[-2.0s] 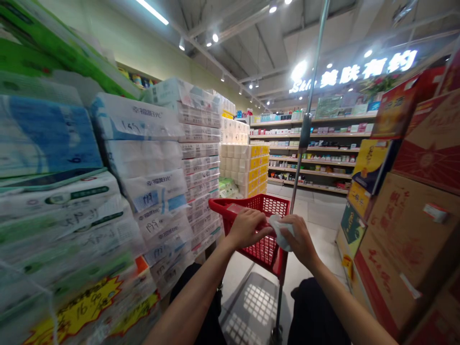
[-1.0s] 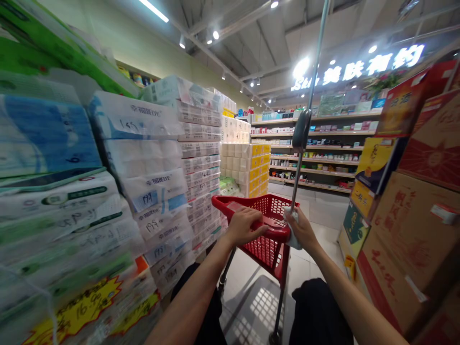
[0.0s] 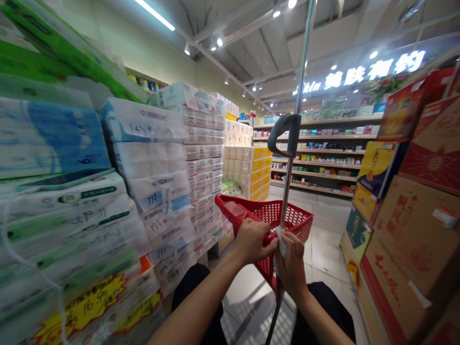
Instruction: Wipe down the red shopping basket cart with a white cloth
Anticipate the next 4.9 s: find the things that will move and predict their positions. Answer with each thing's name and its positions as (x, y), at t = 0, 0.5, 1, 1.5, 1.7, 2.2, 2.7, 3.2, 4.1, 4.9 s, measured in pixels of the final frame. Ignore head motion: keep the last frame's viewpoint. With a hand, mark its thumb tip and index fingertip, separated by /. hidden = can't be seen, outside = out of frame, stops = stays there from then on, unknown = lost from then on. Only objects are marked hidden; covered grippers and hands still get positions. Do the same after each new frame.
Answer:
red shopping cart: (269, 235) (267, 233) (272, 236) (275, 240) (277, 241) (278, 242) (282, 243) (280, 241) (271, 240) (265, 239)
white cloth: (281, 242) (295, 250) (274, 234) (283, 239) (267, 241) (292, 243) (263, 238) (300, 250) (269, 246) (258, 248)
left hand: (276, 240)/(269, 238) (268, 238)/(262, 239) (263, 237)/(259, 237) (249, 228)/(247, 234) (246, 225)/(243, 233) (232, 220)/(232, 227) (225, 213)/(228, 218) (220, 212)/(225, 214) (257, 233)/(257, 233) (251, 233)/(248, 235)
right hand: (279, 249)/(279, 234) (300, 235)/(304, 229) (273, 227)/(271, 224) (286, 229)/(284, 236) (269, 228)/(266, 233) (293, 235)/(293, 240) (265, 229)/(264, 231) (302, 244)/(304, 246) (270, 239)/(273, 242) (259, 239)/(260, 238)

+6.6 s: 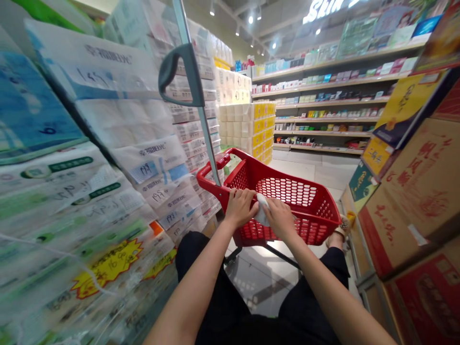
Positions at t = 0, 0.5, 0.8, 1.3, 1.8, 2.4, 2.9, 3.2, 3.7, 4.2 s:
white cloth: (262, 210) (268, 210) (256, 200) (278, 215) (269, 213) (276, 224) (265, 220) (278, 235) (271, 230) (259, 213)
left hand: (258, 203)/(256, 197) (258, 201)/(256, 199) (251, 196)/(257, 188) (276, 218)/(277, 212) (266, 213)/(268, 209) (276, 229)/(281, 223) (264, 222)/(269, 218) (284, 250)/(286, 240) (269, 230)/(272, 226) (259, 220)/(262, 214)
right hand: (266, 206)/(264, 199) (300, 205)/(296, 207) (307, 213)/(308, 220) (302, 218)/(302, 222) (294, 223)/(293, 225) (289, 226)/(289, 230) (291, 227)/(294, 240) (289, 228)/(289, 236) (287, 227)/(291, 239) (284, 225)/(286, 236)

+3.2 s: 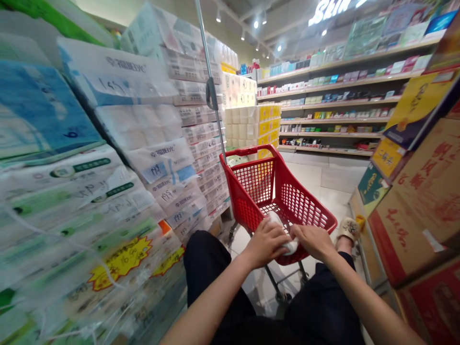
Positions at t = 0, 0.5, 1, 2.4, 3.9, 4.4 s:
white cloth: (283, 236) (276, 231) (263, 213) (281, 235) (248, 191) (275, 213)
left hand: (289, 251)/(290, 241) (274, 231)/(277, 227) (263, 220)/(267, 214) (284, 253)/(286, 242) (241, 191)/(244, 188) (269, 216)/(272, 211)
right hand: (294, 229)/(294, 237) (292, 229)/(296, 240) (288, 226)/(291, 238) (286, 228)/(291, 237) (285, 229)/(290, 233) (284, 229)/(286, 214)

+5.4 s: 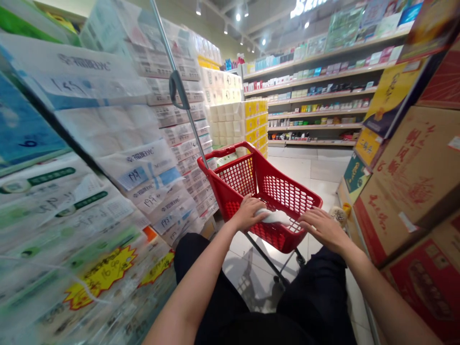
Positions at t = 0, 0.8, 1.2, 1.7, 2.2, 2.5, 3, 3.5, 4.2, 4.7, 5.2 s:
white cloth: (274, 217) (271, 227) (268, 226) (260, 216) (262, 212) (273, 217) (259, 219) (272, 215) (258, 224) (265, 220) (282, 216)
left hand: (269, 214)/(269, 212) (278, 243)/(279, 233) (273, 241)/(274, 235) (265, 229)/(264, 224) (268, 229)/(273, 215) (277, 221)/(279, 213) (247, 224)/(254, 219) (269, 225)/(270, 219) (248, 219)/(252, 208) (248, 220)/(253, 215) (249, 220)/(248, 225)
right hand: (301, 227)/(296, 224) (285, 238)/(289, 231) (281, 239)/(287, 234) (287, 230)/(286, 222) (283, 221)/(285, 222) (281, 227)/(280, 218) (280, 229)/(279, 223) (271, 233)/(274, 218) (255, 227)/(255, 224) (266, 223)/(265, 222) (274, 219)/(276, 219)

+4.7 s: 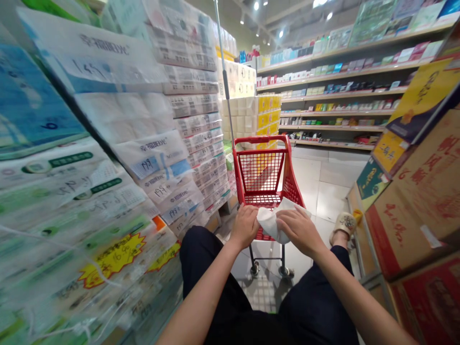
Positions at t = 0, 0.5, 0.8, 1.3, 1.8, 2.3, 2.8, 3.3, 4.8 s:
red shopping cart: (267, 189) (266, 189) (265, 188) (264, 190) (264, 189) (265, 190) (263, 189) (262, 192) (273, 198)
white cloth: (277, 219) (294, 218) (294, 216) (298, 214) (295, 211) (283, 219) (296, 214) (288, 217) (299, 234)
left hand: (259, 219)/(264, 213) (259, 218)/(258, 223) (268, 227)/(260, 222) (262, 225)/(255, 225) (263, 225)/(256, 225) (261, 226)/(256, 227) (262, 227)/(254, 228) (255, 230)/(247, 231) (266, 230)/(268, 231)
right hand: (278, 223)/(276, 222) (286, 219)/(287, 220) (281, 215)/(283, 219) (291, 218)/(288, 216) (288, 212)/(286, 214) (270, 224)/(269, 221) (295, 209)/(289, 205) (288, 217)/(282, 212) (296, 223)/(296, 232)

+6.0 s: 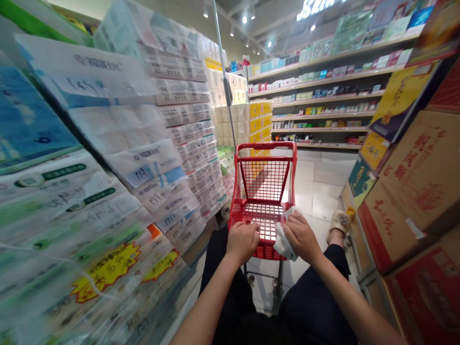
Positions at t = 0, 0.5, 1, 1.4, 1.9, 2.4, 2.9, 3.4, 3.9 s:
white cloth: (286, 237) (294, 247) (286, 219) (289, 239) (285, 229) (289, 214) (287, 218) (285, 230) (283, 230)
left hand: (256, 231)/(257, 233) (284, 251)/(283, 246) (282, 249)/(278, 248) (283, 253)/(277, 251) (276, 247)/(273, 249) (279, 257)/(274, 258) (275, 261)/(266, 261) (276, 262)/(265, 261) (272, 244)/(271, 228)
right hand: (284, 226)/(286, 235) (287, 235)/(289, 242) (282, 209)/(282, 216) (282, 225)/(283, 231) (275, 229)/(276, 227) (282, 208)/(281, 209) (279, 212)/(281, 216) (279, 225)/(281, 226) (277, 228)/(280, 226)

